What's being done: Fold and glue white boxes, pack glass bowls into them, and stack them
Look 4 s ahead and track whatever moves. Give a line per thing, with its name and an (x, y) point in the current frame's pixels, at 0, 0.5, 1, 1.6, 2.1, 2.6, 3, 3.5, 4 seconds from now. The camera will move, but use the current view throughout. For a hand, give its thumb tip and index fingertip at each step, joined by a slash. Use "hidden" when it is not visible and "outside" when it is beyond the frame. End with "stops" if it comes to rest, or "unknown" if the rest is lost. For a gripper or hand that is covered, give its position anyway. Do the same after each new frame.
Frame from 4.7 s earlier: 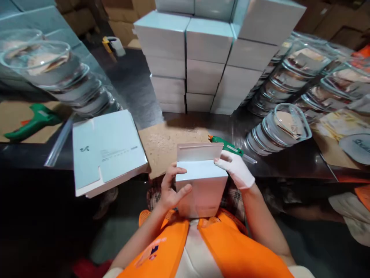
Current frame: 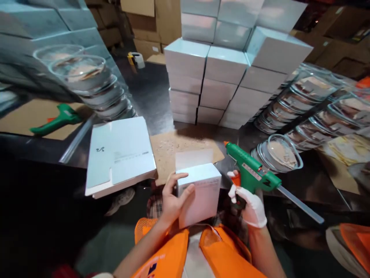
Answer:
white cardboard box: (198, 192) (199, 188) (195, 190) (204, 196) (199, 201) (187, 184) (232, 70) (231, 31) (234, 44)
green hot glue gun: (250, 169) (244, 174) (239, 178) (232, 162) (230, 166) stops
white cardboard box: (120, 152) (120, 152) (120, 152) (120, 152) (120, 152) (120, 152) (120, 152) (121, 148) (98, 135)
left hand: (190, 184)/(186, 177) (195, 187)/(193, 180) (191, 187)/(186, 180) (194, 189)/(190, 182) (193, 187)/(186, 181) (172, 160)/(169, 161) (138, 167)/(119, 145) (106, 146)/(92, 144) (97, 147)/(48, 141)

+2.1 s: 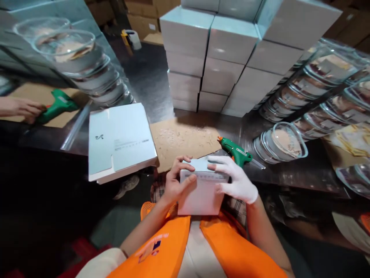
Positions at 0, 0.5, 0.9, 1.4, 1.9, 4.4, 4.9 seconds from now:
white cardboard box: (201, 188) (189, 172) (240, 41) outside (243, 7) stops
green hot glue gun: (235, 151) (235, 151) (235, 151) (235, 151) (235, 151) (235, 154) (251, 151)
white cardboard box: (120, 140) (120, 140) (120, 140) (122, 137) (97, 122) (191, 178) (195, 179)
left hand: (194, 174)/(188, 169) (172, 148)/(170, 149) (137, 154)/(117, 132) (105, 134)/(91, 132) (96, 135)/(45, 129) (182, 186)/(178, 178) (184, 175)/(181, 165)
right hand: (220, 185)/(210, 169) (213, 188)/(221, 174) (240, 92)/(252, 60) (232, 52)/outside (232, 168)/(227, 159) (236, 164)/(241, 166) (243, 163)/(249, 165)

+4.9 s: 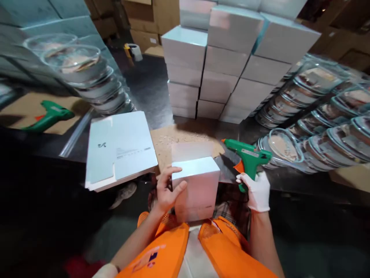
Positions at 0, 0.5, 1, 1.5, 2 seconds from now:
green hot glue gun: (249, 156) (231, 193) (236, 178) (236, 158) (238, 154)
white cardboard box: (195, 185) (207, 181) (203, 182) (198, 187) (208, 191)
left hand: (185, 181)/(181, 172) (202, 182)/(199, 173) (198, 183)/(194, 174) (187, 180)/(184, 171) (197, 186)/(192, 175)
right hand: (242, 168)/(248, 169) (219, 197)/(221, 196) (223, 189)/(227, 192) (234, 155)/(228, 166) unknown

